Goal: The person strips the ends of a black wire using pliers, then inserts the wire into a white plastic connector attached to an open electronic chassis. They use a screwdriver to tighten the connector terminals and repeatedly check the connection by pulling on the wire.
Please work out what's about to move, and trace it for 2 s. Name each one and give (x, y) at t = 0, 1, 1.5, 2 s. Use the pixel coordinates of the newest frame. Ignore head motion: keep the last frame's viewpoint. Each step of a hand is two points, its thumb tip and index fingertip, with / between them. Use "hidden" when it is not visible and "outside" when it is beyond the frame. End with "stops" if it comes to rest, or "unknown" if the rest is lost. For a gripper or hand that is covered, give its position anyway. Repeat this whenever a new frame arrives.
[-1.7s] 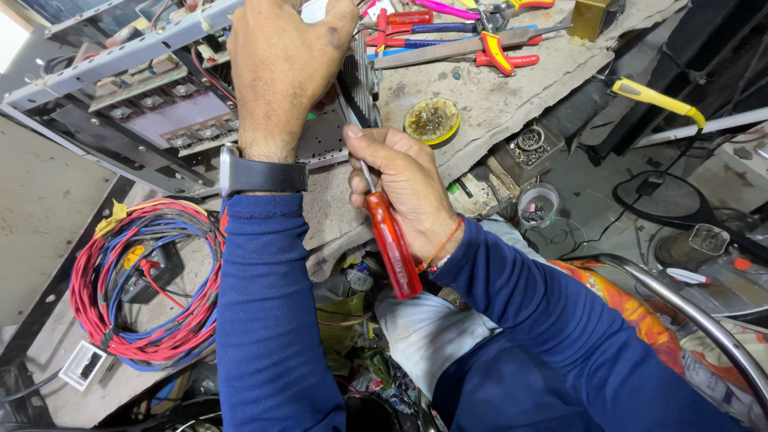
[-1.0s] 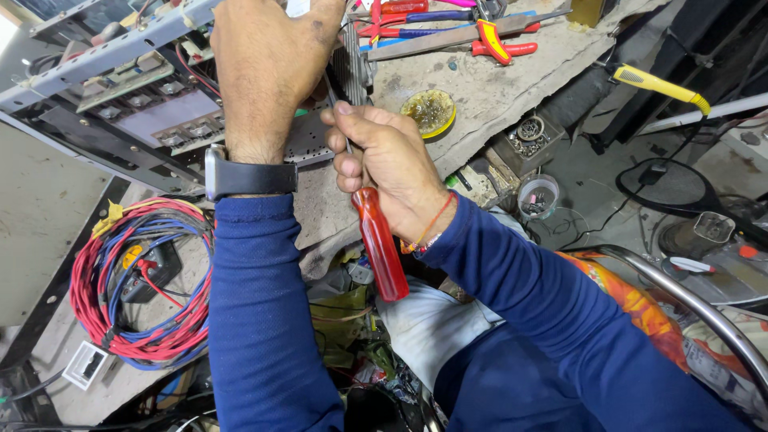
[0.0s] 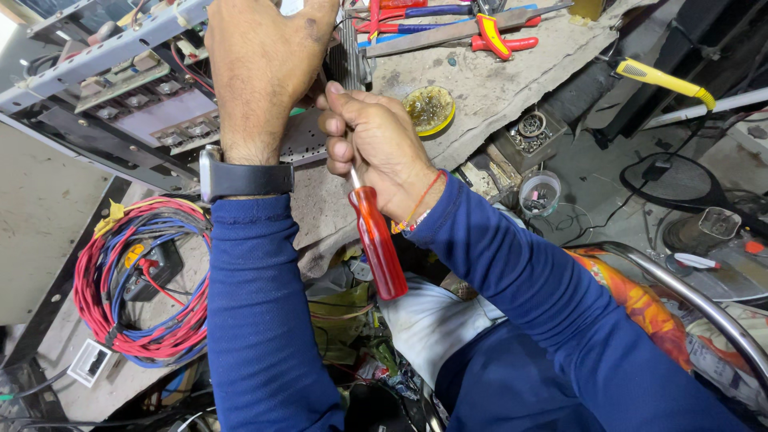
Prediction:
red-handled screwdriver: (362, 197) (417, 312) (454, 316) (427, 174)
left hand: outside outside/(305, 0) outside (322, 9)/(308, 38)
right hand: (330, 83)/(322, 102) (369, 196)/(358, 225) (469, 360)/(439, 313) (426, 195)/(427, 159)

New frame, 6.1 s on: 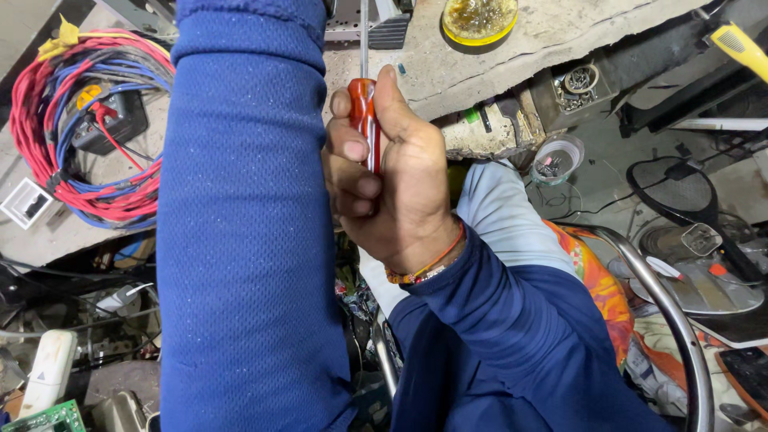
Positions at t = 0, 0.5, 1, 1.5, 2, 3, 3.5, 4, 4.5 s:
red-handled screwdriver: (364, 89) (359, 82) (446, 152) outside (513, 13) stops
right hand: (397, 67)/(345, 107) (371, 60)/(384, 128) (480, 127)/(441, 148) outside outside outside outside outside outside

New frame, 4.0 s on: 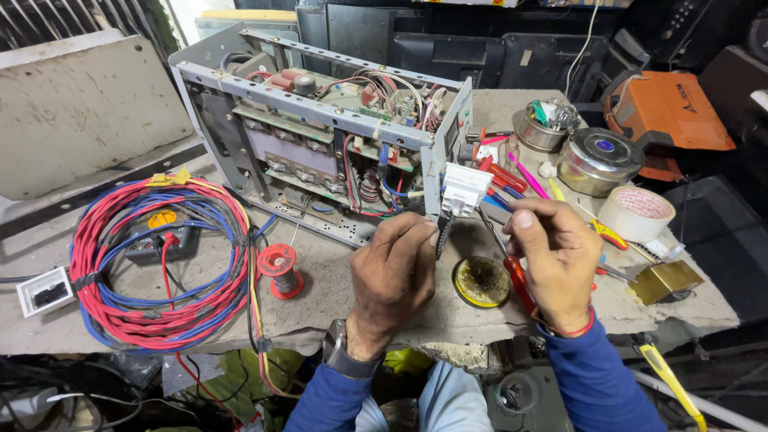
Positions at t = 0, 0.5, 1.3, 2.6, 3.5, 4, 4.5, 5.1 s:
white plastic connector: (464, 190) (464, 190) (468, 170) (451, 174) (452, 173) (454, 170) (456, 182) (464, 167)
black wire: (406, 198) (417, 198) hidden hidden (384, 181) (411, 173) (405, 179) (405, 179)
left hand: (429, 234)/(428, 222) (430, 223)/(422, 206) (432, 211)/(412, 171) (419, 201)/(416, 179) (392, 191)/(371, 175) (403, 196)/(400, 181) (392, 209)/(392, 201) (388, 231)/(388, 208)
right hand: (519, 214)/(514, 204) (516, 192)/(517, 166) (451, 191)/(491, 178) (449, 202)/(465, 162) (461, 196)/(471, 168) (460, 200)/(469, 177) (461, 207)/(478, 171) (471, 190)/(487, 155)

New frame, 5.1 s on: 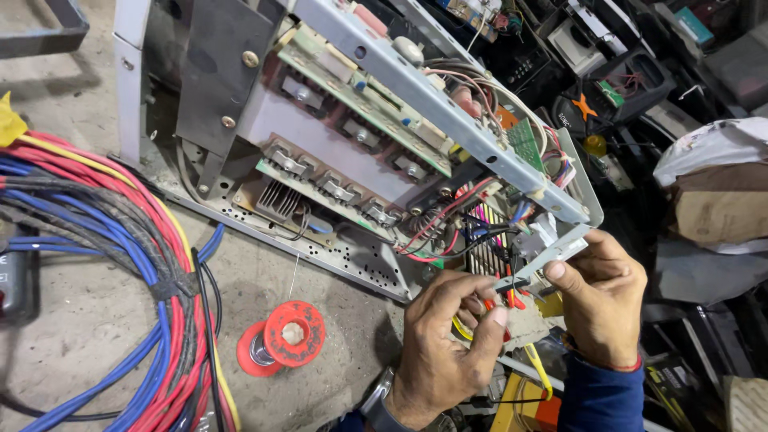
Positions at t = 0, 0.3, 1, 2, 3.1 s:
red-handled screwdriver: (492, 316) (492, 316) (492, 316) hidden (538, 429)
white plastic connector: (554, 244) (567, 249) (585, 261) hidden hidden
left hand: (500, 312)/(489, 278) (543, 331)/(504, 247) (574, 323)/(585, 301) (565, 266)/(577, 253) (543, 268)/(554, 227)
right hand: (549, 266)/(563, 232) (556, 272)/(573, 222) (579, 281)/(609, 246) (562, 291)/(603, 287) outside/(574, 431)

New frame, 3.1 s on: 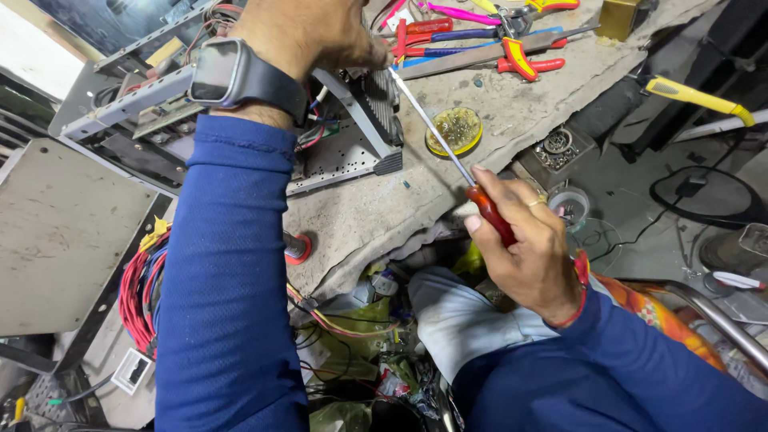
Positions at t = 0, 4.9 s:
red-handled screwdriver: (475, 192) (419, 178)
right hand: (475, 221)/(479, 172) (435, 174)/(408, 161)

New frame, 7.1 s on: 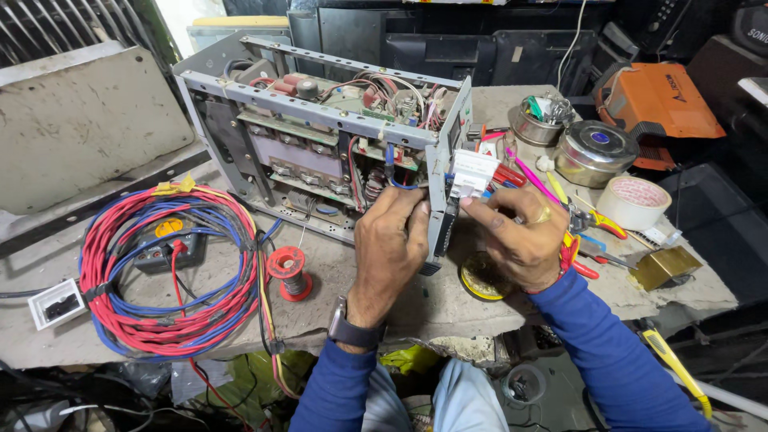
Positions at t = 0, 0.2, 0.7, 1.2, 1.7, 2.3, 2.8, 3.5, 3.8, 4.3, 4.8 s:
white plastic connector: (473, 174) (476, 177) (475, 185) (474, 190) (472, 178) (469, 176) (474, 177) (469, 176) (464, 171) (470, 165) (468, 156)
black wire: (414, 188) (415, 189) (415, 190) (417, 189) (413, 194) (413, 193) (411, 199) (415, 184) (415, 174) (430, 177) (446, 181)
left hand: (423, 205)/(424, 189) (429, 207)/(424, 190) (427, 206)/(430, 194) (425, 200)/(423, 193) (418, 211)/(415, 199) (413, 213)/(410, 198) (418, 224)/(406, 199) (416, 193)/(419, 184) (420, 192)/(422, 187) (423, 183)/(423, 180) (432, 187)/(427, 179)
right hand: (484, 225)/(466, 202) (483, 202)/(502, 172) (472, 220)/(478, 160) (483, 216)/(471, 177) (473, 209)/(483, 168) (470, 206)/(477, 169) (495, 186)/(483, 169) (492, 185)/(487, 166) (449, 210)/(454, 186) (454, 200)/(453, 183) (446, 197)/(454, 184)

